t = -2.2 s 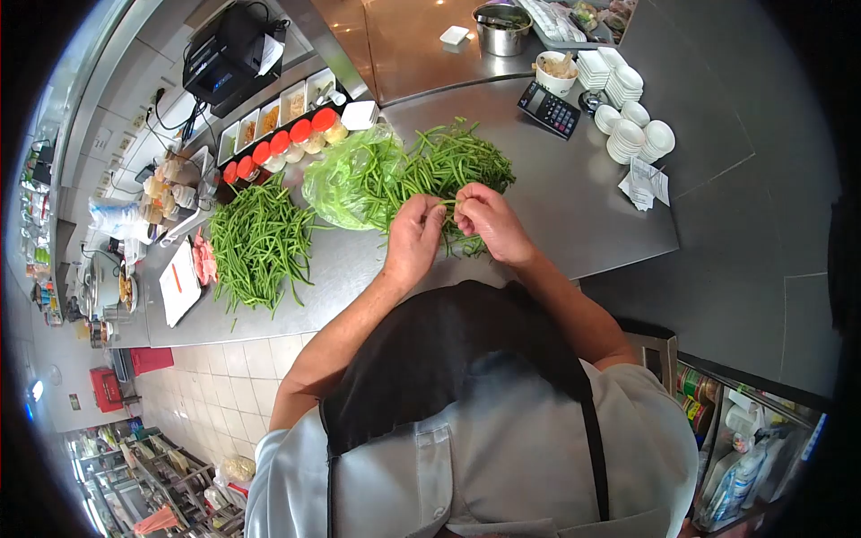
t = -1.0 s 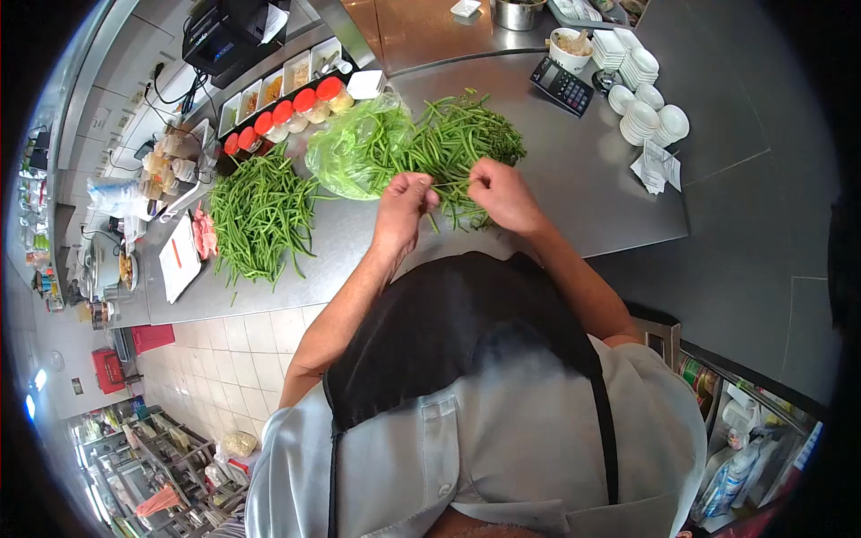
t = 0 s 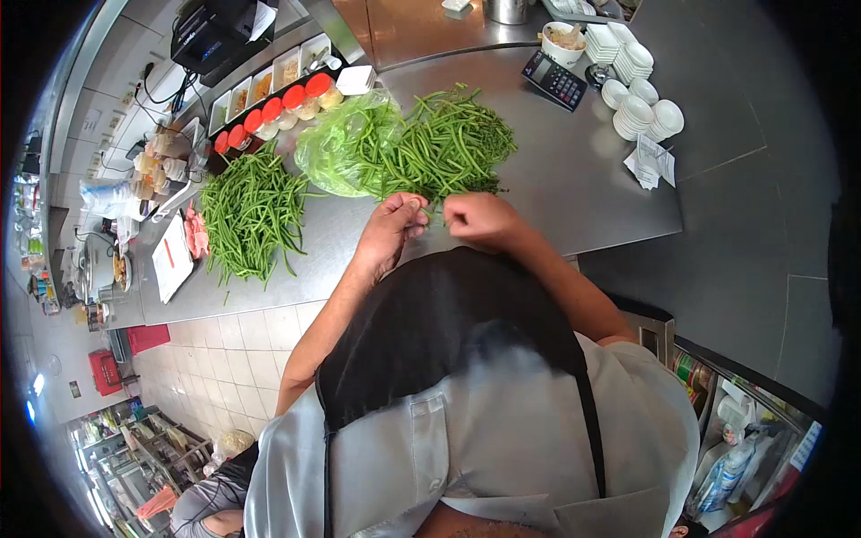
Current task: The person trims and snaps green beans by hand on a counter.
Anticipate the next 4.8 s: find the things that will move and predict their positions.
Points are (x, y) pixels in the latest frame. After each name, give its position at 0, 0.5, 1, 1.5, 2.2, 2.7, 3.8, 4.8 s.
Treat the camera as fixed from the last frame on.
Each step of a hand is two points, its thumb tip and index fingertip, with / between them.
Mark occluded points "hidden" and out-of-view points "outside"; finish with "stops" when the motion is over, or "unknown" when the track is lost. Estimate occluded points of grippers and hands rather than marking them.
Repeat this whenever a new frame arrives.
green bean: hidden hidden hidden hidden (455, 164) (440, 166) (435, 197) hidden
left hand: (413, 199)/(422, 202) (444, 215)/(446, 211) (420, 186)/(419, 187) (443, 184)/(445, 167) (447, 174)/(445, 164) (430, 176)/(429, 168) (409, 189)/(424, 192) (436, 205)/(437, 194)
right hand: (454, 226)/(455, 223) (459, 206)/(459, 205) (478, 190)/(482, 187) (477, 167)/(482, 162) (466, 173)/(466, 163) (459, 169)/(456, 162) (473, 150)/(468, 157) (465, 197)/(468, 193)

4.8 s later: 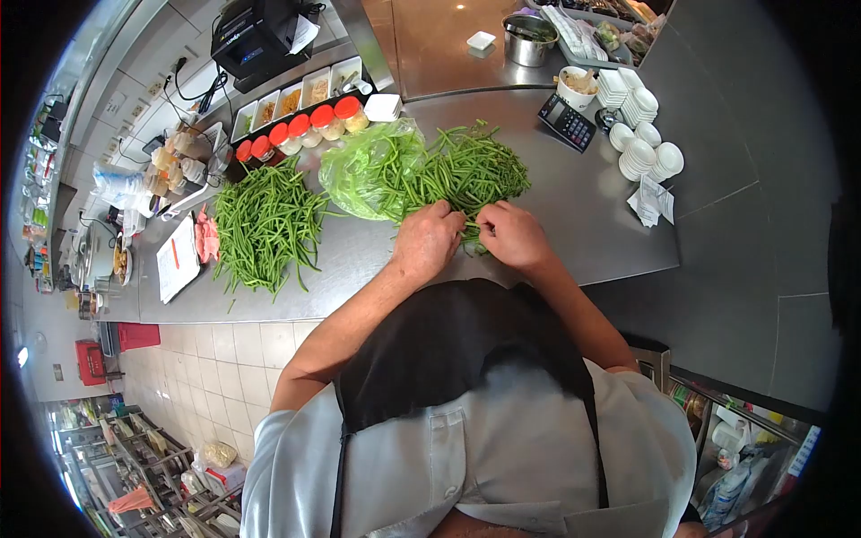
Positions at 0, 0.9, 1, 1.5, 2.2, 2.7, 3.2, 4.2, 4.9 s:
green bean: (471, 223) (447, 211) (451, 215) (437, 226) hidden hidden hidden hidden hidden
green bean: hidden hidden hidden hidden (470, 213) (468, 213) (461, 202) (455, 220) (444, 236)
left hand: (457, 233)/(458, 222) (425, 191)/(436, 196) (430, 195)/(441, 198) (413, 207)/(427, 209) (462, 219)/(467, 194) (462, 219)/(465, 205) (450, 209)/(445, 202) (443, 202)/(447, 205) (429, 231)/(435, 228)
right hand: (484, 227)/(486, 224) (469, 218)/(466, 216) (469, 220)/(468, 218) (479, 223)/(479, 224) (477, 221)/(480, 214) (478, 214)/(472, 210) (482, 205)/(479, 203) (469, 232)/(468, 225) (459, 239)/(456, 243)

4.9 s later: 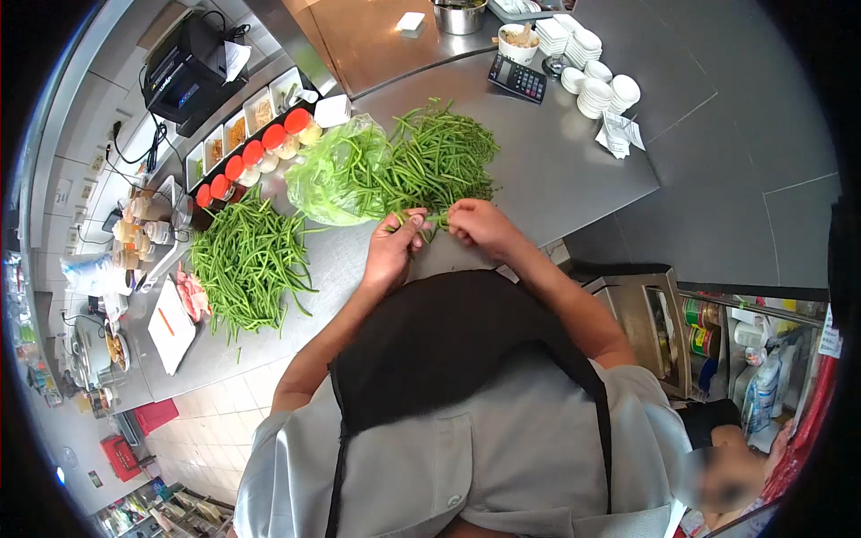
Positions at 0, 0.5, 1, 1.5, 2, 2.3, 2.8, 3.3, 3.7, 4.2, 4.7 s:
green bean: (433, 219) (395, 243) hidden hidden hidden hidden hidden hidden hidden hidden hidden
green bean: hidden hidden (450, 225) (437, 211) (420, 220) (403, 255) (394, 217) hidden hidden hidden hidden
green bean: hidden hidden hidden hidden hidden hidden hidden (423, 215) (421, 215) (412, 224) (419, 241)
left hand: (418, 219)/(423, 214) (393, 221)/(400, 220) (429, 231)/(444, 212) (417, 206)/(428, 204) (404, 213)/(415, 207) (402, 228)/(411, 224) (411, 217)/(414, 214) (402, 230)/(407, 214) (413, 229)/(414, 223) (396, 211)/(409, 210) (407, 230)/(419, 229)
right hand: (449, 218)/(446, 223) (438, 174)/(449, 174) (463, 230)/(463, 224) (458, 211)/(458, 216) (436, 220)/(436, 221) (445, 199)/(449, 199) (441, 203)/(446, 194) (442, 215)/(444, 211) (442, 205)/(443, 201) (427, 225)/(426, 220) (431, 249)/(430, 246)

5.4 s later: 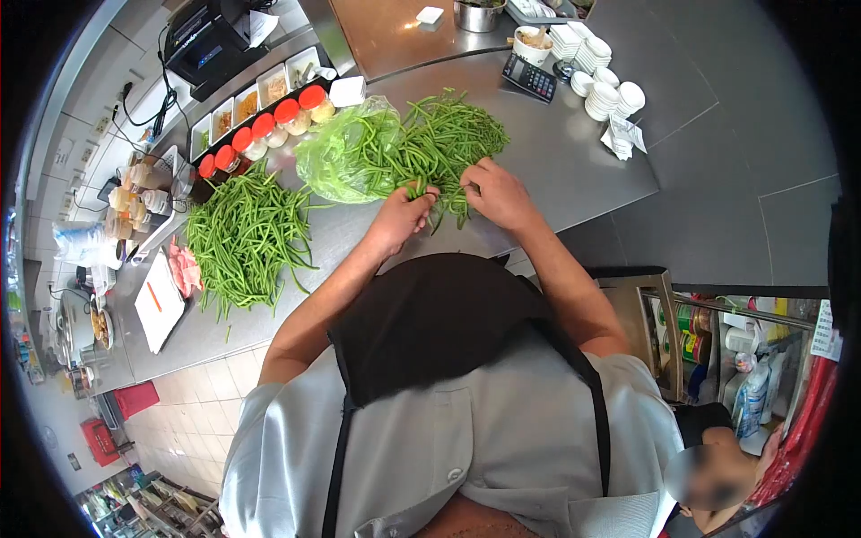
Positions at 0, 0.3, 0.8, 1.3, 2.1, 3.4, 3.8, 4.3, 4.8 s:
green bean: hidden (454, 191) (439, 195) (435, 190) (405, 187) hidden hidden hidden hidden
green bean: hidden hidden hidden hidden hidden hidden (441, 206) (454, 194) (462, 196)
left hand: (433, 198)/(438, 197) (446, 199)/(445, 200) (443, 206)/(440, 206) (420, 180)/(424, 179) (391, 184)/(394, 176) (332, 213)/(324, 184) (431, 212)/(427, 205) (446, 201)/(438, 203) (456, 203)/(447, 204)
right hand: (471, 188)/(470, 184) (467, 189)/(464, 181) (449, 199)/(449, 196) (448, 198)/(448, 196) (423, 199)/(429, 196) (443, 206)/(447, 201) (455, 210)/(456, 205) (469, 195)/(471, 193) (479, 197)/(479, 196)

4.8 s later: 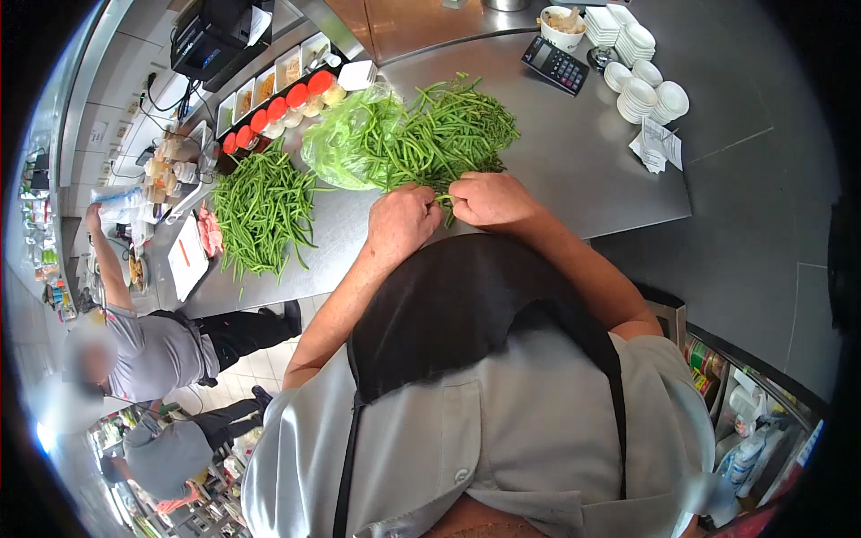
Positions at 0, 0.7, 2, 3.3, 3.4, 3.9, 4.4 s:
green bean: (443, 199) (439, 187) (430, 198) (407, 194) (417, 192) hidden hidden
left hand: (434, 207)/(427, 206) (423, 178)/(434, 179) (432, 209)/(425, 213) (422, 199)/(425, 190) (430, 197)/(432, 182) (429, 197)/(433, 179) (427, 174)/(440, 180)
right hand: (459, 202)/(464, 200) (454, 193)/(453, 192) (454, 193)/(455, 189) (460, 170)/(464, 164) (458, 175)/(465, 169) (468, 178)/(470, 174) (474, 162)/(475, 170)

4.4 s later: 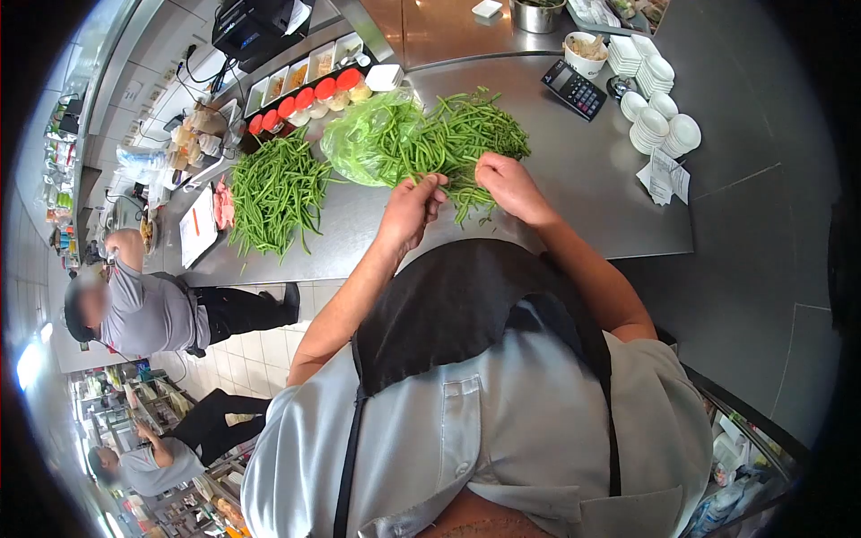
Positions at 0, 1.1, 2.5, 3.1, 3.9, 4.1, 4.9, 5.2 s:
green bean: (445, 187) (441, 175) (433, 207) hidden hidden hidden hidden hidden
green bean: hidden hidden hidden hidden (434, 163) (433, 163) (439, 186) (439, 188)
left hand: (433, 177)/(445, 184) (439, 178)/(441, 160) (423, 188)/(432, 194) (415, 167)/(402, 175) (421, 171)/(409, 162) (424, 168)/(409, 149) (413, 166)/(416, 169) (414, 168)/(417, 170)
right hand: (480, 171)/(480, 179) (454, 174)/(461, 172) (459, 220)/(461, 218) (466, 211)/(473, 211) (458, 161)/(456, 156) (461, 159)/(462, 155) (463, 186)/(457, 181) (462, 194)/(461, 192)

